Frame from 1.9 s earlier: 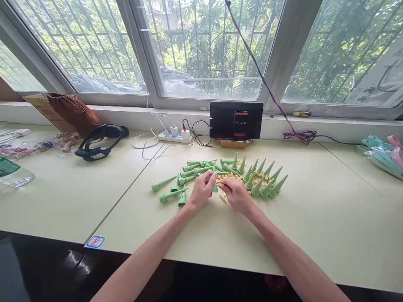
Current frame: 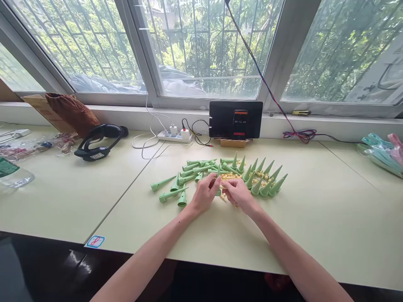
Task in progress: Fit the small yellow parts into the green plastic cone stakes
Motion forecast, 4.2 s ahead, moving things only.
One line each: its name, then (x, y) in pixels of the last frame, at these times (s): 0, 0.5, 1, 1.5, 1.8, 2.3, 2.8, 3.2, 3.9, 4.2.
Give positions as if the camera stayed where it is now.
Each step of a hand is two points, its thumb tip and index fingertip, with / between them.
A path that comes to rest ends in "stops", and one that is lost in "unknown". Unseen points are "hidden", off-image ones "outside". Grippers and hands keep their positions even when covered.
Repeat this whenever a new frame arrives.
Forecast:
right hand: (221, 181)/(226, 192) (221, 182)/(219, 185) (219, 185)/(225, 194) (219, 181)/(225, 192) (219, 184)/(219, 186) (220, 184)/(225, 192) (221, 181)/(225, 193) (221, 181)/(225, 193) (220, 186)/(226, 194) (221, 186)/(230, 195)

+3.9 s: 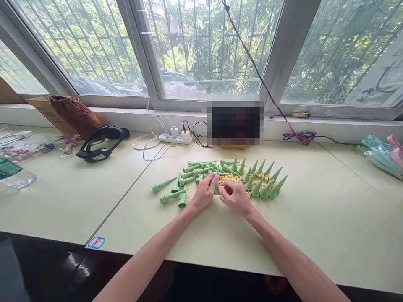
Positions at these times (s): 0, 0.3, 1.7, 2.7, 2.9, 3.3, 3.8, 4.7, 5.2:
green plastic cone stake: (217, 187) (217, 186) (213, 186) (214, 193) stops
right hand: (220, 187)/(227, 196) (221, 188)/(230, 196) (230, 180)/(228, 186) (223, 180)/(221, 182) (222, 180)/(222, 182) (223, 179)/(223, 186) (223, 182)/(220, 187) (224, 180)/(221, 177) (222, 182)/(216, 180)

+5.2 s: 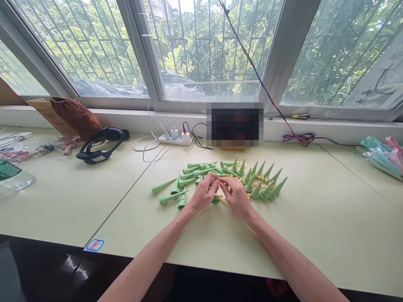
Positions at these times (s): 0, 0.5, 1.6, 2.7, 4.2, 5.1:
green plastic cone stake: (215, 196) (215, 197) (213, 193) (207, 183) (208, 186) (208, 187)
left hand: (219, 181)/(219, 183) (217, 181)/(219, 181) (220, 187)/(217, 194) (212, 176)/(215, 176) (216, 179)/(220, 179) (216, 180)/(220, 179)
right hand: (222, 183)/(216, 182) (222, 184)/(216, 185) (228, 179)/(226, 178) (223, 183)/(220, 183) (221, 183)/(220, 189) (219, 188)/(217, 187)

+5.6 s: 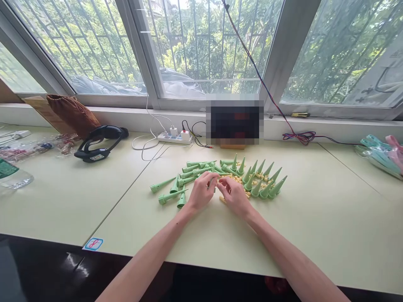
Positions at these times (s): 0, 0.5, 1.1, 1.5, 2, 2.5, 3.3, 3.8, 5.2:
green plastic cone stake: (208, 185) (208, 185) (208, 185) (208, 185) hidden hidden hidden (209, 185) (213, 178)
left hand: (217, 179)/(220, 178) (217, 179)/(221, 179) (217, 179)/(220, 178) (217, 178)/(220, 183) (217, 178)/(216, 187) stops
right hand: (220, 184)/(218, 187) (220, 183)/(222, 195) (219, 185)/(220, 191) (220, 182)/(221, 191) (220, 184)/(224, 193) (219, 186)/(218, 187) (220, 184)/(224, 195) (220, 187)/(220, 191) (219, 184)/(226, 195)

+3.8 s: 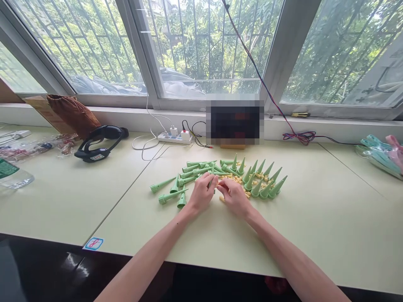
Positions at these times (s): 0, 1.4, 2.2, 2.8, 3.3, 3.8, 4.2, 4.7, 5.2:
green plastic cone stake: (209, 185) (213, 178) (214, 177) (217, 184) (213, 178) (228, 151) (240, 153) (244, 158) (246, 160)
left hand: (217, 178)/(215, 188) (216, 179)/(215, 189) (216, 179)/(214, 189) (216, 178)/(220, 173) (214, 175)/(212, 173) (230, 149)/(228, 150) (242, 154)/(239, 154) (244, 160)/(242, 160) (236, 160)/(236, 158)
right hand: (220, 186)/(220, 191) (219, 184)/(225, 195) (219, 183)/(225, 195) (224, 177)/(228, 190) (218, 187)/(222, 195) (217, 190)/(221, 198) stops

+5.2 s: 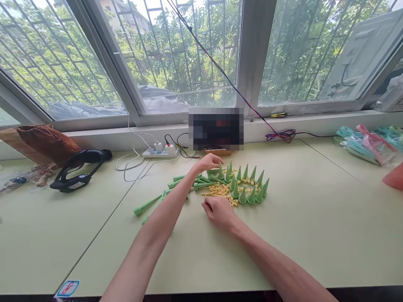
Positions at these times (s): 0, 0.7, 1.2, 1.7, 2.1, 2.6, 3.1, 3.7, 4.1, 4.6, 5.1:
green plastic cone stake: (213, 172) (214, 172) (207, 174) (200, 183) (197, 184) (196, 188) (198, 192) (197, 192) (199, 195) stops
small yellow plastic part: hidden hidden hidden hidden hidden hidden (209, 198) (210, 193) stops
left hand: (224, 168)/(224, 166) (217, 173)/(214, 175) (208, 178)/(207, 180) (206, 187)/(203, 187) (204, 186)/(201, 186) (199, 182)/(198, 189) (201, 182)/(202, 190) (200, 182)/(202, 190) (203, 183)/(205, 191) stops
right hand: (205, 204)/(209, 211) (206, 204)/(210, 212) (208, 203)/(211, 211) (212, 196)/(212, 201) (213, 197)/(211, 199) (214, 208)/(215, 211) (213, 202)/(214, 209) (213, 192)/(210, 199) (216, 189)/(211, 192) stops

